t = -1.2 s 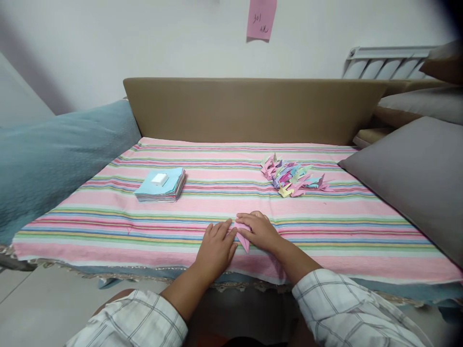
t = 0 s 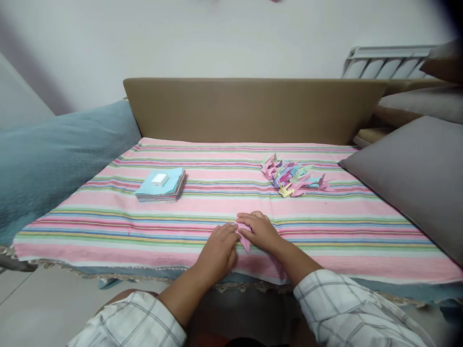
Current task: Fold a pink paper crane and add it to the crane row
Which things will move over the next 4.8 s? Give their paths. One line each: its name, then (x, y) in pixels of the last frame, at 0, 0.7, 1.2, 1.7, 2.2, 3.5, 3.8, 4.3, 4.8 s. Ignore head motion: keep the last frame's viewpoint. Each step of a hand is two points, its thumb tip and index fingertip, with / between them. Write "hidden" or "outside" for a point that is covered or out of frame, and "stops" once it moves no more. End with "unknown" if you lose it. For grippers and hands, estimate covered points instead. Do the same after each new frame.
pink origami paper: (244, 237) (243, 231) (243, 227) stops
left hand: (230, 248)/(243, 239) (251, 260)/(252, 241) (235, 244)/(243, 243) (234, 236)/(235, 236) (240, 238)/(239, 237) (238, 232)/(233, 236) (238, 232)/(233, 237) (235, 232)/(236, 231) (235, 231)/(243, 231)
right hand: (239, 230)/(235, 221) (251, 226)/(244, 225) (255, 233)/(247, 232) (248, 238)/(245, 236) (246, 236)/(245, 237) (244, 232)/(248, 236) (244, 232)/(248, 236) (245, 230)/(245, 229) (249, 231)/(244, 230)

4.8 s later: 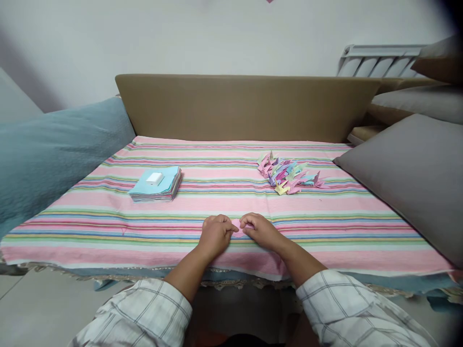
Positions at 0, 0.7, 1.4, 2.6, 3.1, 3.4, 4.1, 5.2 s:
left hand: (231, 229)/(239, 229) (231, 234)/(239, 233) (246, 243)/(237, 234) (235, 237)/(233, 236) (236, 233)/(233, 236) (235, 231)/(233, 234) (234, 231)/(231, 236) (234, 234)/(239, 233)
right hand: (246, 229)/(241, 229) (252, 222)/(243, 223) (250, 230)/(240, 230) (243, 234)/(242, 236) (243, 231)/(244, 236) stops

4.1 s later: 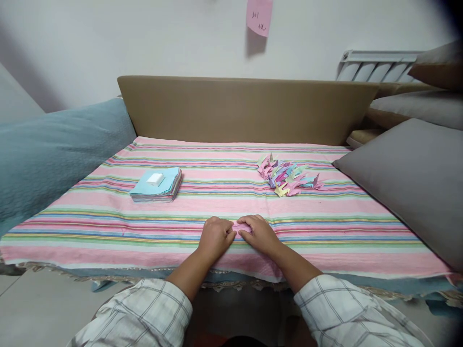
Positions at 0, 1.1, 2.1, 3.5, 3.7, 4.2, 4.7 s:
left hand: (234, 232)/(230, 237) (234, 236)/(239, 235) (237, 243)/(238, 239) (233, 234)/(238, 231) (235, 234)/(238, 233) (232, 233)/(234, 221) (232, 231)/(233, 220)
right hand: (242, 232)/(237, 224) (244, 230)/(235, 227) (242, 246)/(238, 235) (240, 235)/(237, 227) (241, 234)/(237, 230) (240, 231)/(235, 228) (238, 227)/(241, 234)

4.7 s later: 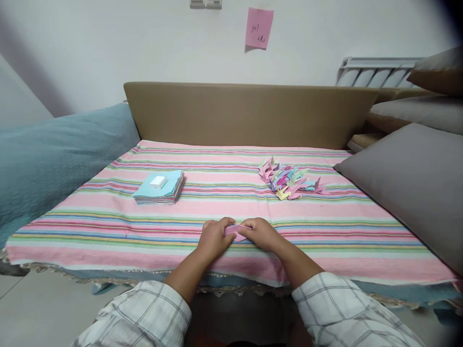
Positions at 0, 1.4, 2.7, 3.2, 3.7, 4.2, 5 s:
left hand: (233, 234)/(234, 223) (238, 243)/(243, 236) (238, 230)/(233, 233) (236, 229)/(232, 234) (233, 229)/(237, 230) (234, 229)/(241, 230) (234, 235)/(237, 233)
right hand: (239, 230)/(242, 237) (241, 223)/(247, 224) (245, 230)/(247, 234) (244, 229)/(247, 233) (244, 230)/(245, 229) (248, 230)/(244, 229) (250, 226)/(244, 225)

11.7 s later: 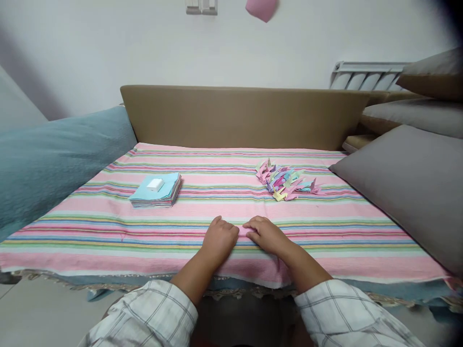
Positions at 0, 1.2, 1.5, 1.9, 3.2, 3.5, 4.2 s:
pink origami paper: (242, 230) (236, 223) (235, 224) (234, 225) (231, 220) stops
left hand: (235, 234)/(234, 237) (240, 224)/(235, 227) (238, 223)/(234, 228) (238, 224)/(236, 227) (236, 222)/(236, 230) (238, 225)/(240, 229) (238, 226)/(241, 228)
right hand: (248, 234)/(242, 226) (237, 225)/(237, 220) stops

